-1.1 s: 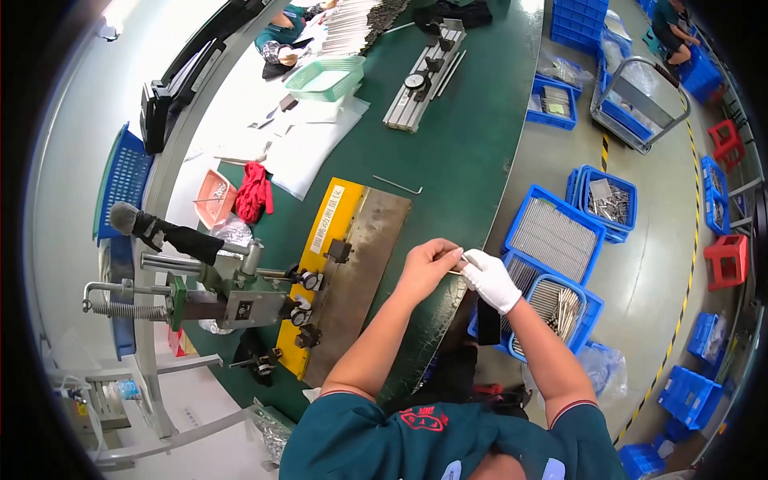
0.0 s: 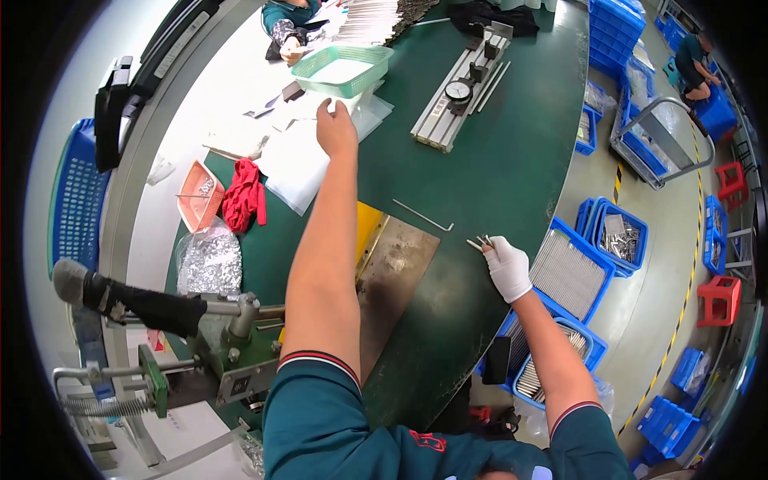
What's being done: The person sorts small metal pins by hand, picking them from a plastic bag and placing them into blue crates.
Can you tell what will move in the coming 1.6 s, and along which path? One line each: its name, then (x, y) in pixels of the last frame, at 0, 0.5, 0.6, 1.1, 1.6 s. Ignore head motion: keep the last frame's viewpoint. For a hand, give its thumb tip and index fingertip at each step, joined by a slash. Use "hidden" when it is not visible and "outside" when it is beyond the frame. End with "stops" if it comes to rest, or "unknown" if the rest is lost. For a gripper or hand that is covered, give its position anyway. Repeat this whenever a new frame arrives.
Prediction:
small white paper slip: (299, 50) (299, 50) (299, 50) (308, 58) (341, 45)
left hand: (339, 101)/(328, 100) (320, 59)/(305, 58) (318, 56)/(303, 52) (315, 57)/(309, 58) (339, 60)/(334, 60)

